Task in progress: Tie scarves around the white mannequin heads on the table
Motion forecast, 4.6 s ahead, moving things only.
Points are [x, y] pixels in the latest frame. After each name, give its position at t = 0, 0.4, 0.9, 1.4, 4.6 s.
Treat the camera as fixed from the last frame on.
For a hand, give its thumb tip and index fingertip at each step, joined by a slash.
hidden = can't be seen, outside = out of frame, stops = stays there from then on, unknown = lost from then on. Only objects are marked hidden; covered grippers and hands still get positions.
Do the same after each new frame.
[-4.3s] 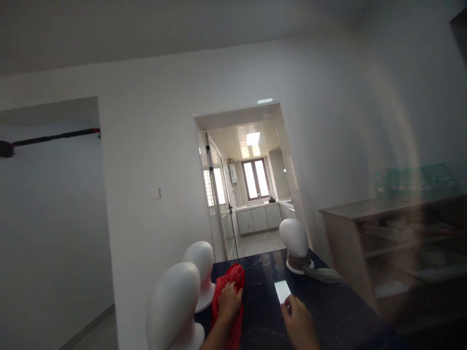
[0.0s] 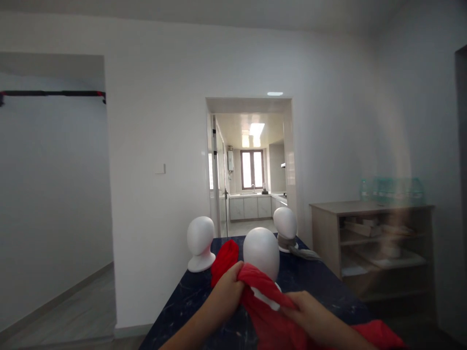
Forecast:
coral red scarf: [271, 309] [288, 324] [275, 328] [279, 269] [265, 304]
left hand: [249, 281]/[254, 278] [255, 257]/[256, 257] [243, 252]/[254, 258] [272, 250]/[277, 245] [258, 293]/[259, 293]
right hand: [282, 312]/[283, 320] [328, 269]/[330, 272] [368, 281]/[368, 285] [295, 327]/[281, 290] [262, 284]/[266, 289]

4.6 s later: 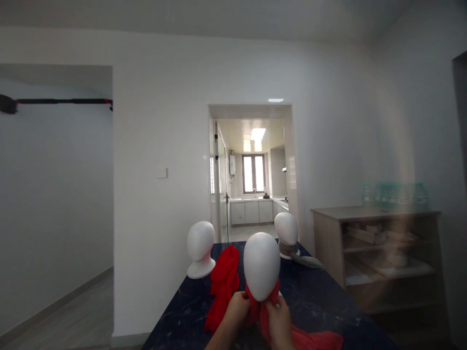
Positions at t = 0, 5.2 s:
white mannequin head: [262, 275] [249, 278]
coral red scarf: [266, 314] [255, 322]
right hand: [263, 293]/[267, 298] [253, 299]/[253, 303]

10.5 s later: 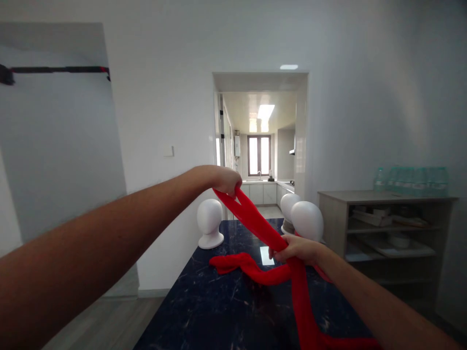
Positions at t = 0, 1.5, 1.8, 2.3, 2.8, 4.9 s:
white mannequin head: [210, 223] [210, 223] [210, 223] [210, 223] [210, 223] [256, 239]
bright red scarf: [266, 233] [287, 239] [284, 244] [299, 255] [279, 285] hidden
left hand: [236, 184]/[238, 183] [221, 186]/[221, 187] [205, 185]/[206, 185] [212, 218]/[215, 215] [237, 262]/[242, 263] [266, 258]/[255, 244]
right hand: [278, 262]/[272, 258] [335, 272]/[331, 275] [348, 295]/[339, 288] [392, 290]/[383, 287] unknown

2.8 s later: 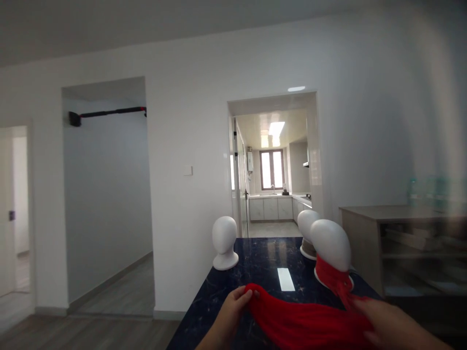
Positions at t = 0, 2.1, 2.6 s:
white mannequin head: [225, 242] [274, 260] [275, 270]
bright red scarf: [303, 323] hidden [347, 284]
left hand: [253, 289]/[259, 291] [286, 286]/[272, 268] [286, 291]/[269, 274]

